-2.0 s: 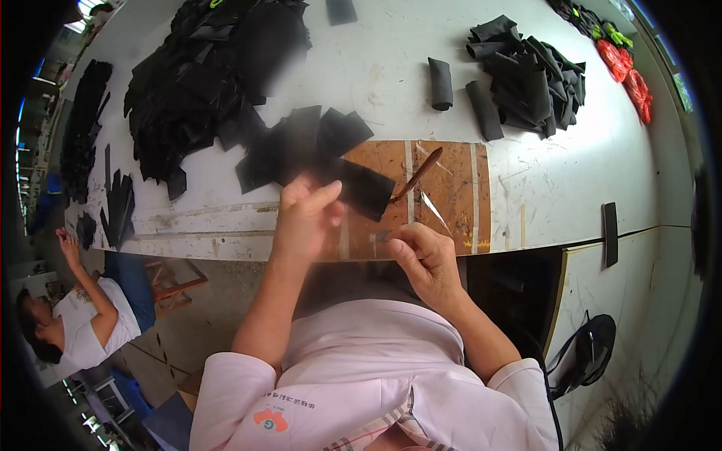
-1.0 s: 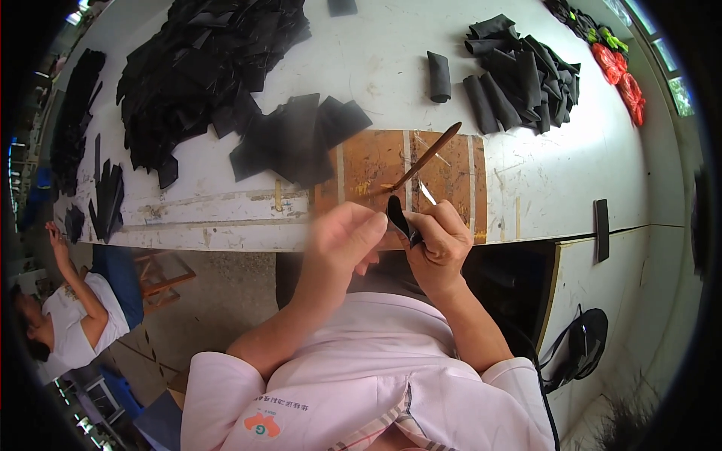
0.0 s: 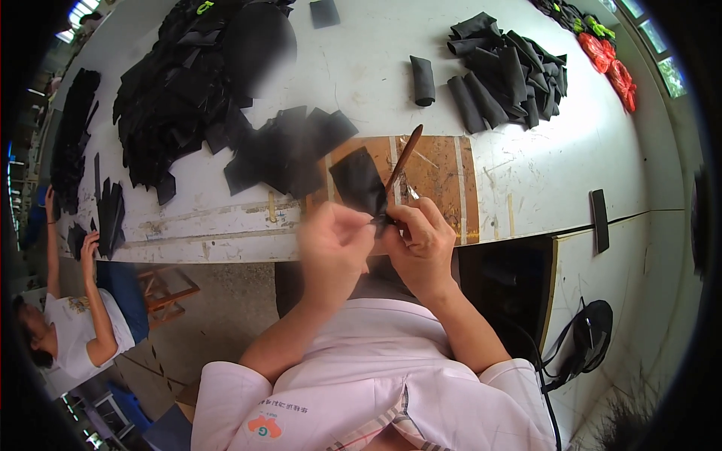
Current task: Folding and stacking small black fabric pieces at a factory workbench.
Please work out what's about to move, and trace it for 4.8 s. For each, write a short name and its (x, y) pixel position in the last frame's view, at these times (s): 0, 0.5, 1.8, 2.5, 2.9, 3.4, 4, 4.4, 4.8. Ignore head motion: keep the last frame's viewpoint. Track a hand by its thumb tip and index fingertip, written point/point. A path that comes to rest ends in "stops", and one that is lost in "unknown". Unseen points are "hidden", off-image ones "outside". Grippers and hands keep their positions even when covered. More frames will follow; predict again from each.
black fabric piece: (361, 184) (381, 193) (390, 156) (409, 160) (378, 160) (396, 159) (411, 162) (441, 157) (442, 105)
left hand: (369, 228)/(361, 225) (353, 226)/(354, 206) (362, 152)/(388, 132) (401, 164)/(407, 146) (386, 163)/(384, 155) (412, 149)/(419, 131) (388, 163)/(389, 158) (322, 164)/(309, 149) (285, 156)/(277, 151)
right hand: (392, 228)/(391, 213) (387, 227)/(390, 239) (404, 143)/(381, 149) (428, 139)/(419, 143) (383, 202)/(403, 177) (394, 180)/(407, 170) (403, 202)/(411, 203) (424, 171)/(425, 170) (466, 147)/(446, 161)

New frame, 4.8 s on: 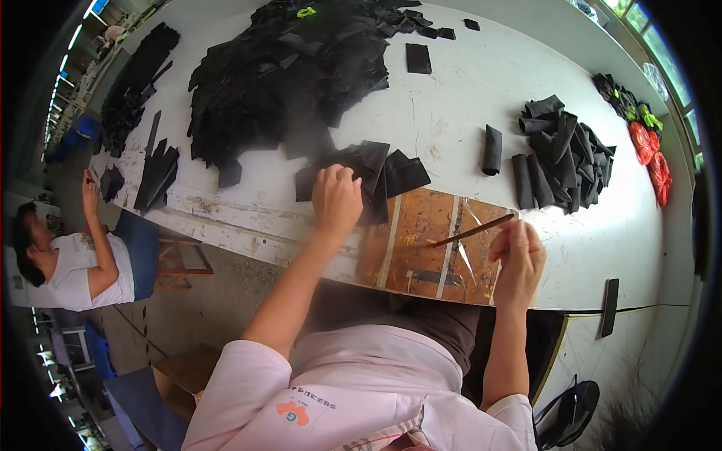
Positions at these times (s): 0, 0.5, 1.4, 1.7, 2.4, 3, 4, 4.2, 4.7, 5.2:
black fabric piece: (503, 175) (513, 121) stops
black fabric piece: hidden (396, 237) (402, 241) (392, 245) (406, 235) (421, 304) (464, 229) (464, 223) (453, 210) (482, 231)
left hand: (354, 182)/(348, 175) (362, 243)/(381, 239) (377, 265)/(378, 257) (389, 273)/(387, 260) (384, 264)/(388, 250) (418, 309)/(435, 279) (471, 219)/(474, 194) (465, 218)/(454, 187) (460, 213)/(459, 207) (499, 237)/(501, 224)
right hand: (520, 222)/(500, 229) (415, 240)/(392, 257) (398, 249)/(400, 261) (389, 276)/(397, 266) (406, 258)/(408, 267) (441, 272)/(437, 278) (471, 205)/(468, 225) (472, 208)/(462, 224) (435, 262)/(458, 240) (449, 252)/(464, 243)

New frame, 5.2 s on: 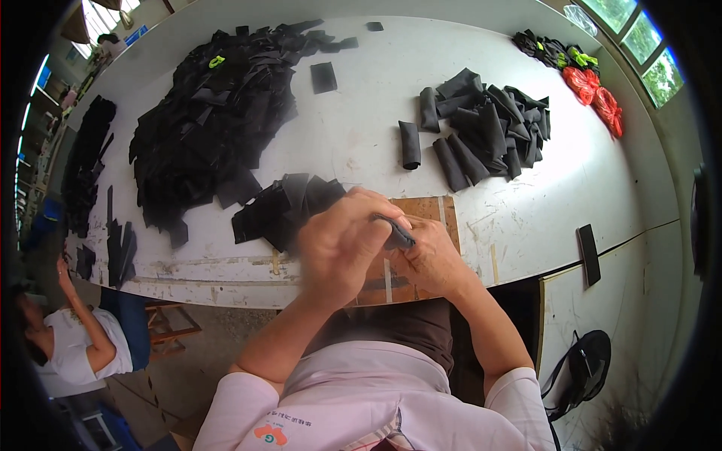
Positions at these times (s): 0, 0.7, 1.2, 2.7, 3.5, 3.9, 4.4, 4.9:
black fabric piece: hidden hidden (322, 230) (363, 279) (342, 252) (355, 270) (370, 312) (378, 262)
left hand: (398, 235)/(400, 221) (338, 211)/(314, 188) (306, 209)/(317, 207) (339, 274)/(346, 268) (354, 276)/(355, 272) (351, 285)/(348, 266) (367, 309)/(375, 290) (363, 263)/(353, 243)
right hand: (378, 258)/(392, 245) (480, 163)/(444, 182) (360, 285)/(372, 264) (393, 274)/(386, 253) (368, 284)/(366, 268) (367, 276)/(369, 276) (381, 286)/(379, 289) (389, 255)/(404, 258)

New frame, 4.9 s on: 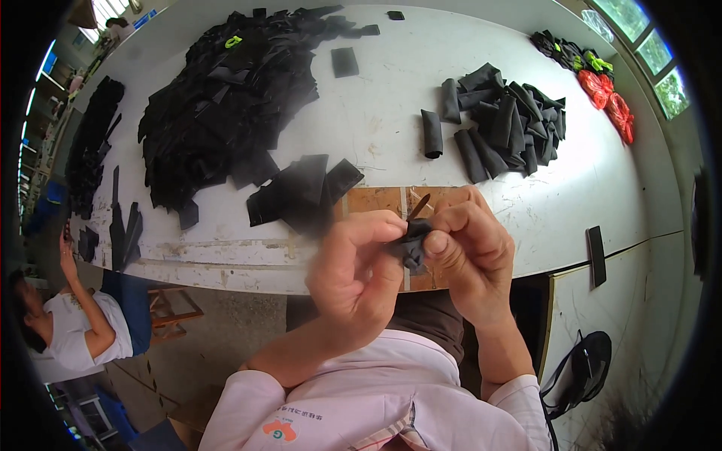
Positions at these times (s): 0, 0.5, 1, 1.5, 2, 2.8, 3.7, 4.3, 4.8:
black fabric piece: (413, 245) (407, 199) (419, 202) (439, 194) (428, 210) hidden hidden hidden hidden
black fabric piece: hidden hidden hidden hidden hidden (343, 172) (386, 270) (391, 278) (376, 232)
left hand: (398, 245)/(391, 224) (380, 192)/(411, 172) (406, 214)/(407, 190) (439, 215)/(429, 204) (409, 193)/(421, 186) (351, 168)/(339, 159) (350, 250)/(363, 245) (383, 274)/(382, 274) (371, 255)/(372, 249)
right hand: (424, 238)/(437, 242) (425, 184)/(424, 209) (431, 207)/(428, 188) (402, 238)/(419, 225) (402, 235)/(416, 226) (536, 107)/(489, 115) (401, 266)/(410, 262) (401, 277)/(399, 263) (391, 262)/(391, 252)

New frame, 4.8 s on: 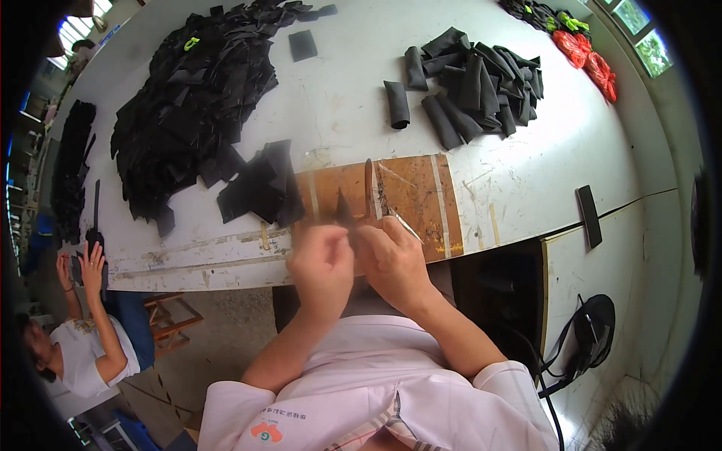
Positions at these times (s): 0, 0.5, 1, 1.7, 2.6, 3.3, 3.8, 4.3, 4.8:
black fabric piece: (344, 212) (362, 231) (342, 229) (345, 245) (364, 259) (385, 179) (368, 180) (398, 188) (360, 180)
left hand: (342, 236)/(341, 231) (367, 238)/(358, 229) (333, 226)/(337, 214) (337, 252)/(333, 237) (343, 231)/(366, 197) (371, 187)/(372, 170) (368, 188)/(367, 176) (397, 194)/(386, 188) (283, 158)/(308, 151)
right hand: (364, 241)/(361, 231) (372, 240)/(374, 229) (360, 234)/(363, 224) (361, 239)/(361, 249) (385, 207)/(393, 218) (387, 164)/(379, 176) (368, 210)/(378, 192) (373, 226)/(380, 217) (372, 209)/(384, 202)

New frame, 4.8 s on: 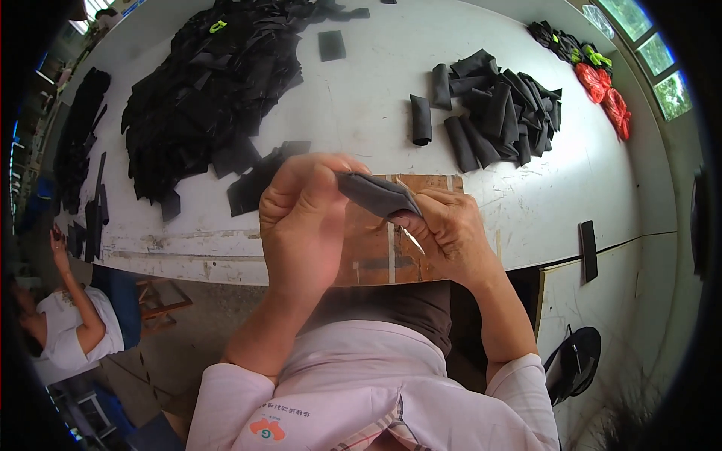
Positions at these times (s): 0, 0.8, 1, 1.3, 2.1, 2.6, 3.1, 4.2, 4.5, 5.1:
black fabric piece: (378, 195) (470, 182) (490, 179) (517, 176) stops
black fabric piece: hidden hidden hidden (296, 156) (378, 237) (387, 245) (379, 251) (361, 227) (379, 230) (386, 285)
black fabric piece: hidden hidden hidden hidden (337, 266) (319, 212) (311, 205) stops
left hand: (320, 174)/(345, 170) (284, 181)/(276, 164) (288, 183)/(281, 171) (308, 168)/(296, 164) (349, 241)/(346, 243) (306, 209)/(298, 200) (350, 238)/(359, 249) (367, 242)/(361, 236) (377, 258)/(377, 239) (376, 293)/(396, 257)
right hand: (389, 228)/(401, 222) (487, 166)/(463, 169) (411, 234)/(397, 245) (377, 248)/(369, 263) (352, 258)/(357, 247) (389, 236)/(386, 231) (385, 263)/(388, 240) (394, 245)/(388, 236) (391, 252)/(392, 249) (401, 260)/(396, 260)

